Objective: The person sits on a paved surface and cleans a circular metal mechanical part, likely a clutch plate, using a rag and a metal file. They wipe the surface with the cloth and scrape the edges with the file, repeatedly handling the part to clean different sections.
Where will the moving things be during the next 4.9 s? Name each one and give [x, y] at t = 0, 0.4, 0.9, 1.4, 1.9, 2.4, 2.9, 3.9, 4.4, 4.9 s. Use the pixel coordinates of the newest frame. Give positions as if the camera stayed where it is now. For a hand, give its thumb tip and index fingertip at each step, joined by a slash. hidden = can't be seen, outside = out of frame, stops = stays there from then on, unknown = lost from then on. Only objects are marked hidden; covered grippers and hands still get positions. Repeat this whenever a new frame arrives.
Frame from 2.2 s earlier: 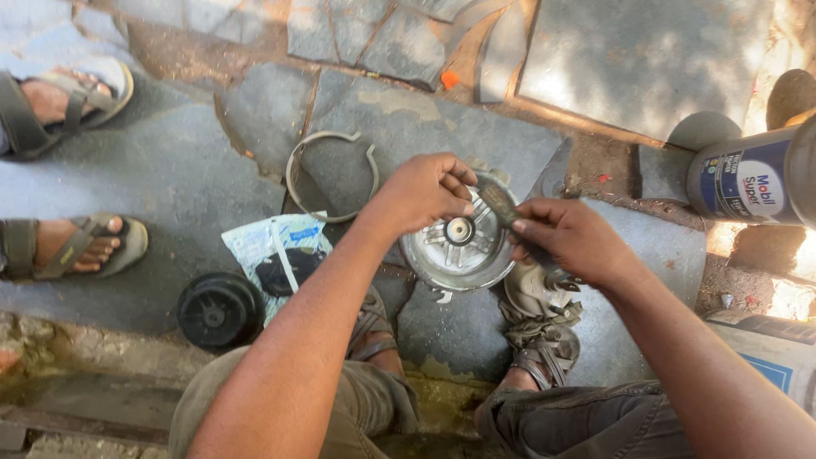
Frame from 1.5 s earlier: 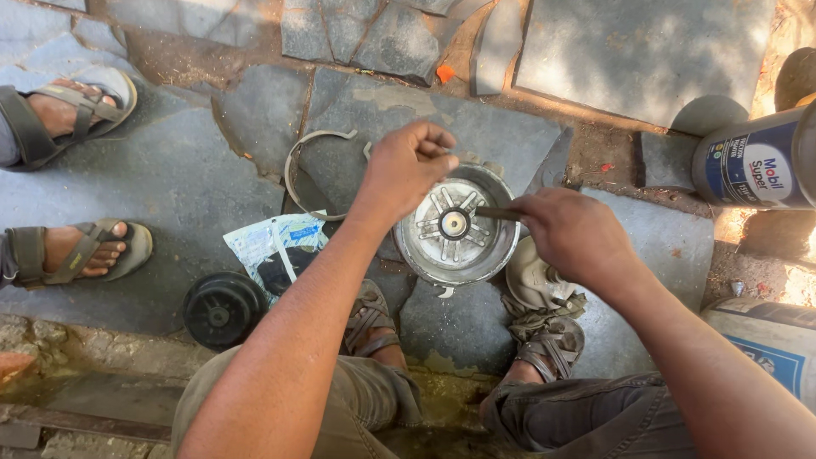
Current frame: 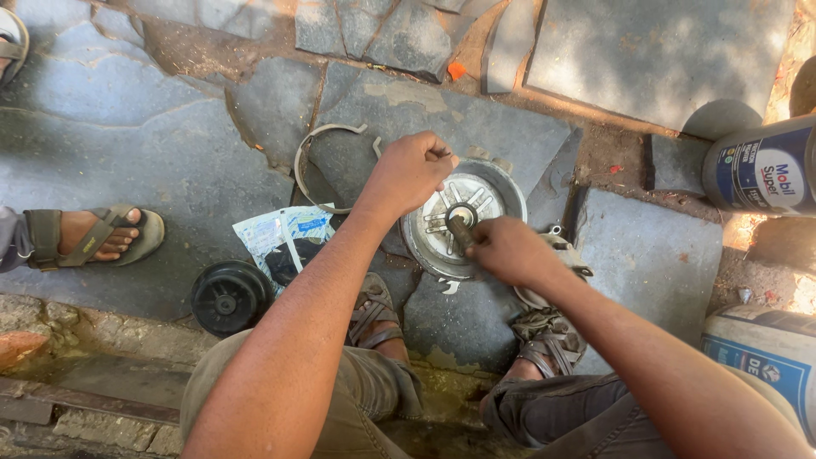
flat metal file: [465, 240] [465, 257] [493, 235] [501, 243] [489, 217] [475, 214] [528, 193] hidden hidden [695, 352]
olive-green rag: [542, 321] [542, 321] [542, 321] [542, 321] [542, 321] [542, 321] [542, 321] [542, 321] [547, 337] outside
left hand: [456, 161]/[446, 164] [454, 165]/[445, 164] [465, 205]/[469, 176] [474, 195]/[476, 175] [439, 143]/[443, 127] [446, 155]/[448, 137] [468, 167]/[479, 145] [587, 262]/[589, 219] [582, 254]/[585, 211] [581, 342]/[616, 280]
right hand: [471, 250]/[479, 251] [462, 243]/[459, 249] [488, 228]/[485, 230] [494, 232]/[498, 237] [503, 235]/[501, 219] [487, 226]/[483, 219] [532, 204]/[524, 201] [575, 305]/[580, 297] [550, 329]/[551, 325] [645, 341]/[638, 322]

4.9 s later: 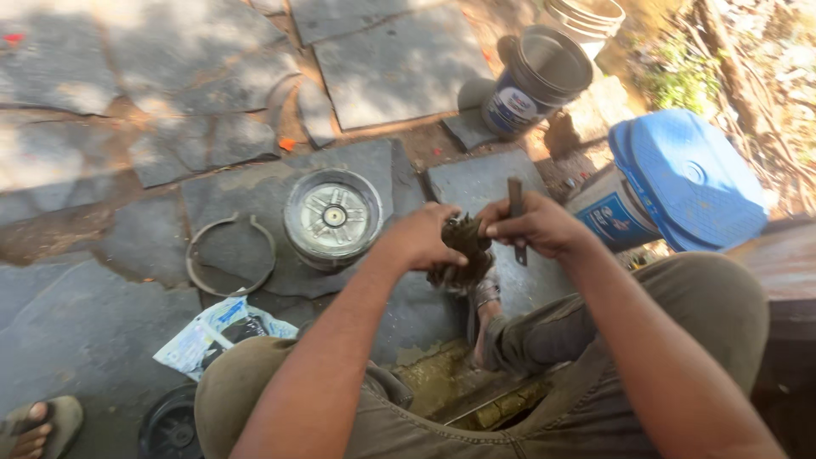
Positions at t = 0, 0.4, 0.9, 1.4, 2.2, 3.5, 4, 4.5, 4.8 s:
flat metal file: [516, 219] [527, 118] [486, 143] [462, 205] [413, 243] [307, 200] [321, 198] [323, 207] [321, 207]
olive-green rag: [464, 249] [472, 175] [436, 169] [416, 180] [420, 199] [403, 182] [374, 238] [369, 240] [329, 217]
left hand: [464, 261]/[457, 214] [435, 238]/[426, 229] [428, 238]/[418, 239] [393, 219]/[381, 211] [407, 223]/[417, 240] [312, 186]/[322, 197] [325, 201]/[320, 209] [328, 215]/[319, 219] [327, 214]/[319, 219]
right hand: [491, 233]/[483, 227] [497, 118]/[493, 117] [464, 146]/[459, 145] [471, 194]/[470, 196] [417, 216]/[405, 212] [431, 176]/[427, 169] [354, 228]/[343, 221] stops

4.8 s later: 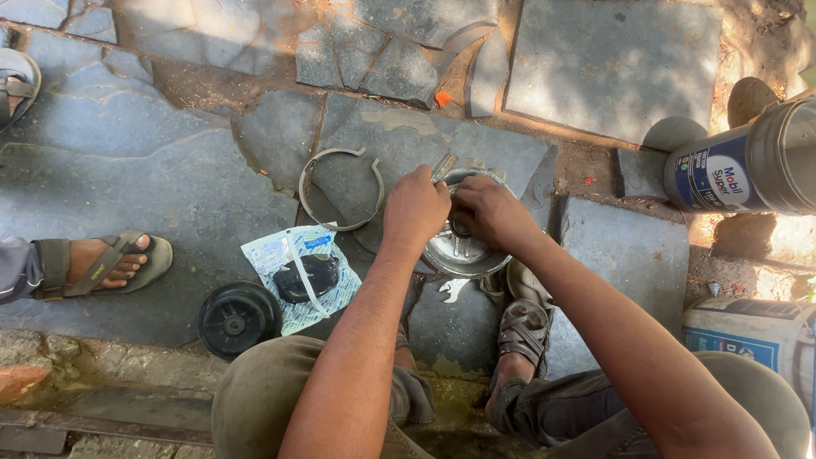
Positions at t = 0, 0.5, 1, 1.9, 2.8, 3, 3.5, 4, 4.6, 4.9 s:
flat metal file: [439, 172] [439, 173] [442, 174] [445, 171] [441, 170] [435, 168] [472, 178] [517, 212] [506, 163] [509, 159]
olive-green rag: [459, 224] [464, 220] [495, 281] [481, 247] [456, 233] [458, 228] [533, 254] [534, 252] [547, 230] [565, 236]
left hand: [441, 184]/[429, 183] [442, 185]/[429, 185] [441, 188]/[429, 183] [444, 187]/[433, 178] [444, 180]/[430, 182] [442, 178]/[431, 183] [487, 202]/[476, 186] [537, 237]/[535, 222] [527, 185]/[528, 175] [530, 175]/[530, 167]
right hand: [454, 217]/[452, 204] [482, 227]/[455, 212] [486, 240]/[473, 208] [492, 240]/[476, 222] [466, 225]/[460, 218] [472, 221]/[471, 209] [551, 234]/[543, 224] [545, 232]/[528, 219] [567, 255]/[570, 247] [609, 264]/[614, 255]

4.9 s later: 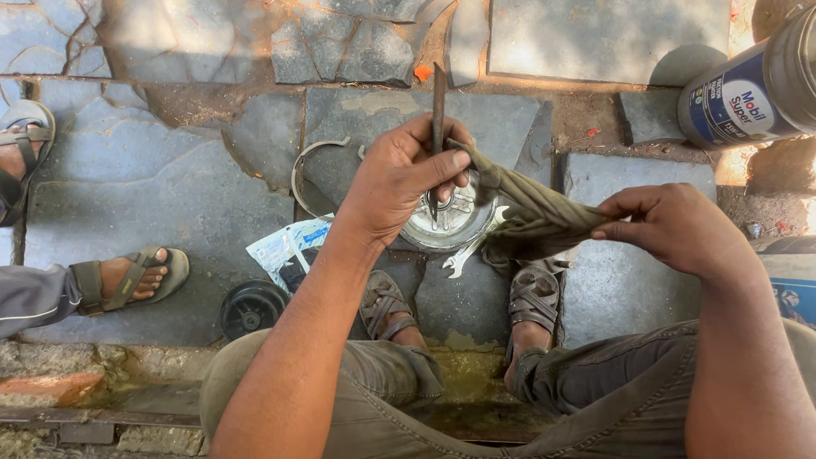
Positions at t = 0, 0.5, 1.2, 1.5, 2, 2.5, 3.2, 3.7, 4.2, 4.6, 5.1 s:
flat metal file: [437, 140] [444, 142] [427, 168] [452, 180] [389, 100] [379, 85] [396, 92] [404, 141] [394, 144] [399, 144] [402, 147]
olive-green rag: [529, 210] [493, 207] [524, 211] [619, 225] [559, 241] [523, 223] [504, 212] [500, 214] [503, 213] [503, 216] [453, 205]
left hand: [460, 154]/[463, 144] [472, 158]/[474, 147] [457, 187]/[459, 172] [477, 226]/[480, 200] [425, 134]/[420, 110] [413, 111]/[407, 97] [414, 109]/[406, 113] [420, 148]/[401, 153] [404, 147]/[393, 159] [409, 146]/[396, 158] [413, 149]/[398, 159]
right hand: [594, 233]/[602, 222] [492, 239]/[515, 223] [587, 212]/[587, 209] [753, 206]/[732, 200] [573, 209]/[570, 210] [444, 188]/[441, 184] [437, 188]/[433, 172] [434, 198]/[434, 191] [437, 205]/[436, 197] [439, 208]/[434, 199] [473, 221]/[458, 214]

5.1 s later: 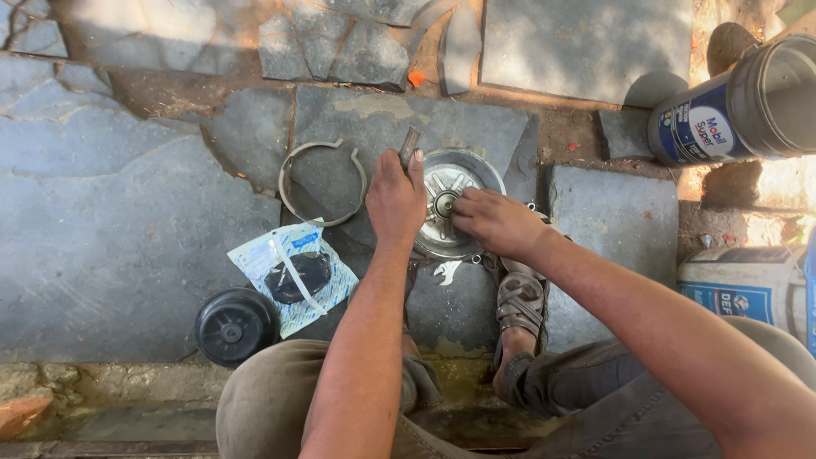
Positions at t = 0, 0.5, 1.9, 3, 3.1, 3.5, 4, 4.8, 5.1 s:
olive-green rag: [456, 212] [534, 230] [516, 212] [602, 278] [576, 282] [557, 276] [472, 185] [466, 174] [472, 174]
left hand: [419, 153]/[401, 163] [421, 153]/[402, 164] [419, 150]/[403, 160] [594, 262]/[586, 248] [582, 252]/[580, 244] [465, 199]/[466, 192] [403, 195]/[388, 197] stops
right hand: [476, 228]/[461, 221] [464, 201]/[462, 184] [451, 187]/[451, 184] [652, 240]/[647, 227] [609, 277]/[613, 241] [620, 250]/[602, 237] [423, 221]/[429, 181] [420, 232]/[435, 186] [412, 239]/[433, 189]

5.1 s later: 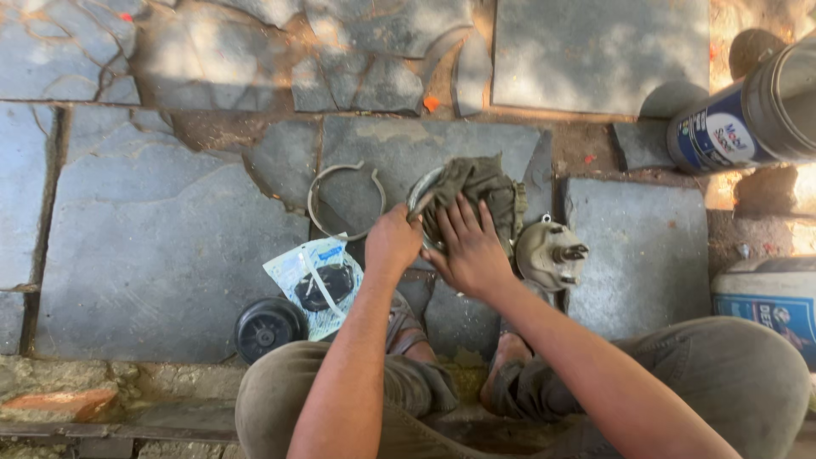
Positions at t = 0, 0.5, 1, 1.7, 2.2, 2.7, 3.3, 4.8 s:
olive-green rag: [478, 194] [471, 212] [477, 205] [494, 194] [485, 208] [479, 199] [486, 234] [491, 218]
right hand: [424, 254]/[443, 209] [440, 292]/[447, 242] [434, 241]/[434, 217] [472, 228]/[468, 205] [446, 226]/[445, 210] [463, 230]/[458, 211] [433, 241]/[432, 240] [437, 227]/[434, 211]

